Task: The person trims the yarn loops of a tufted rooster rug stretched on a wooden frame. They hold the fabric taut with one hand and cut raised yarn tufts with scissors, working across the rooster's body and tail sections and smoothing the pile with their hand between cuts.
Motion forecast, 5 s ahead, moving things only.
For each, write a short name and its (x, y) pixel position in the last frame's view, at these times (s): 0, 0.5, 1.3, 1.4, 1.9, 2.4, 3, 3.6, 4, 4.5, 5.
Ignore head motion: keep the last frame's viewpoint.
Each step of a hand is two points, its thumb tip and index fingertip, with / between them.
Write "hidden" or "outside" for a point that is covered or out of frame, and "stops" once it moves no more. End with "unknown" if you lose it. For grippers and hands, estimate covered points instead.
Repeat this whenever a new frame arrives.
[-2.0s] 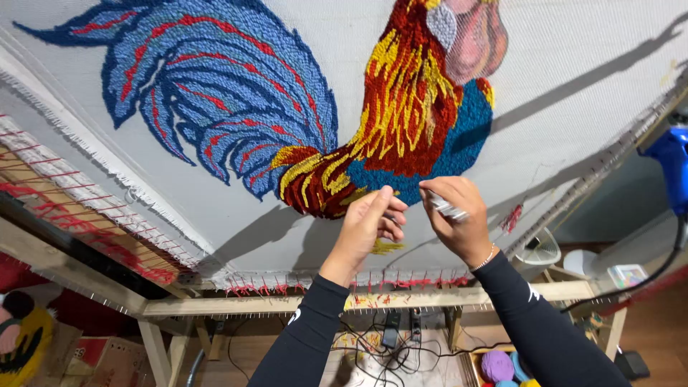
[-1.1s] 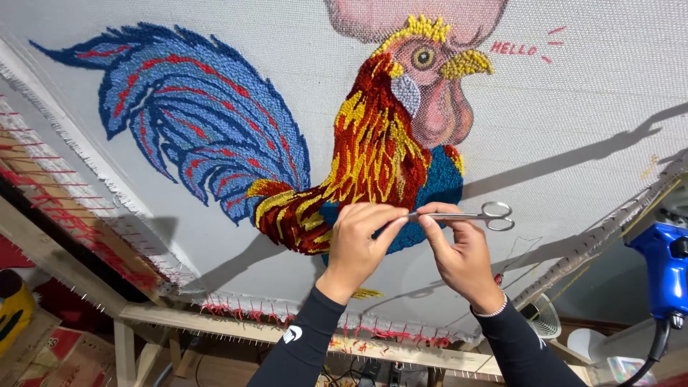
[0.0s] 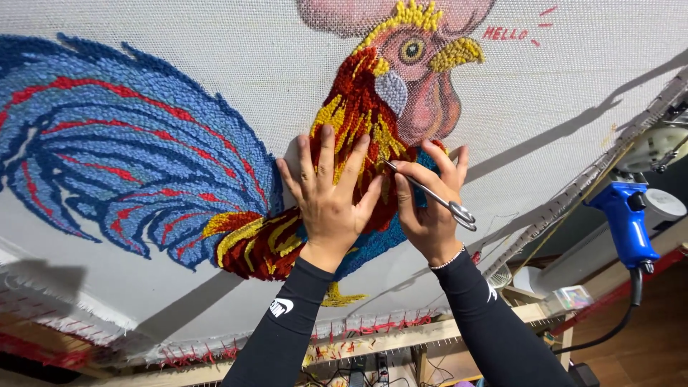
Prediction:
left hand: (378, 177)/(365, 139) (374, 163)/(373, 130) (376, 163)/(374, 131) (376, 162)/(374, 130) (372, 164)/(373, 129) (373, 164)/(373, 130) (375, 164)/(373, 131) (374, 165)/(374, 131) (375, 165)/(374, 131) stops

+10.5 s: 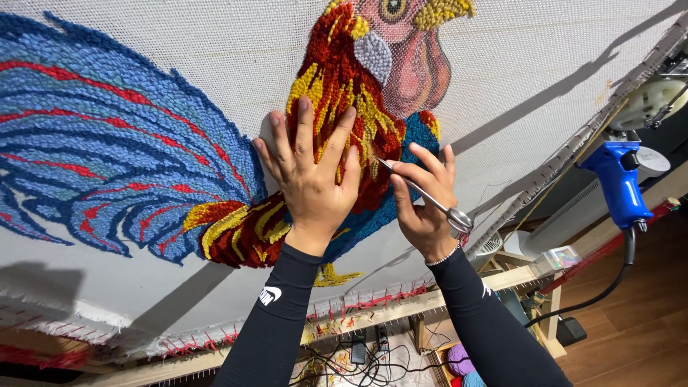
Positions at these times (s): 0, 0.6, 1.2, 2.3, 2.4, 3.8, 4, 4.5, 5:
small silver scissors: (428, 196) (413, 189) (414, 189) (417, 190) (419, 192) (413, 192) (421, 194) (417, 190) (414, 189)
right hand: (394, 177)/(395, 168) (379, 168)/(380, 161) (380, 170)/(381, 162) (385, 170)/(384, 162) (385, 170)/(384, 163) (377, 166)/(377, 159) (387, 170)/(385, 164) (384, 168)/(383, 162) (380, 167)/(380, 160)

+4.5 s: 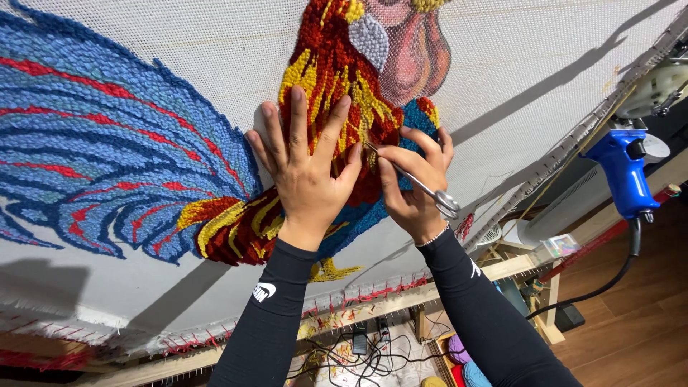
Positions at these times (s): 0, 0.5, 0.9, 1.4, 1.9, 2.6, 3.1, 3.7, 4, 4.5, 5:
small silver scissors: (416, 182) (412, 181) (413, 180) (411, 181) (418, 184) (416, 183) (461, 204) (443, 197) (441, 193) (434, 188) (439, 197)
left hand: (357, 143)/(346, 101) (358, 143)/(347, 102) (358, 143)/(349, 102) (358, 144)/(348, 103) (351, 144)/(347, 103) (351, 143)/(346, 103) (362, 146)/(343, 106) (356, 140)/(343, 103) (359, 143)/(342, 103) (362, 151)/(348, 116) (364, 165)/(352, 128)
right hand: (381, 159)/(380, 152) (377, 158)/(377, 151) (379, 158)/(378, 152) (376, 156)/(377, 151) (383, 160)/(381, 153) (381, 160)/(380, 153) (427, 176)/(426, 169) (412, 177)/(415, 170) (409, 172)/(413, 167) (402, 167)/(405, 161) (406, 174)/(410, 169)

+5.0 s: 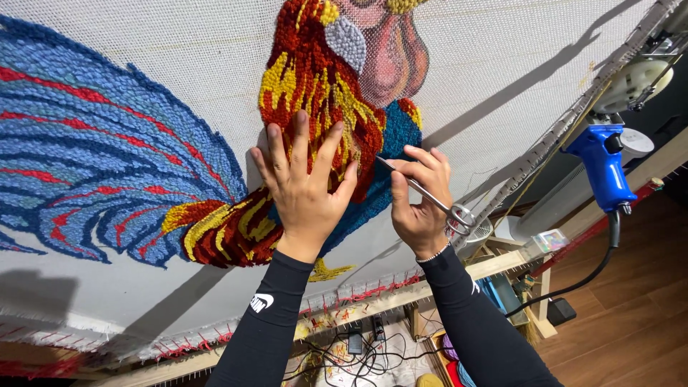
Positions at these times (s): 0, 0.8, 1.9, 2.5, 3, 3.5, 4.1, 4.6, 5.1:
small silver scissors: (427, 195) (414, 194) (402, 190) (398, 186) (397, 184) (403, 188) (405, 190) (405, 191) (399, 188)
left hand: (353, 163)/(339, 127) (333, 183)/(314, 154) (356, 186)/(351, 154) stops
right hand: (394, 172)/(398, 167) (383, 174)/(386, 169) (370, 169)/(374, 163) stops

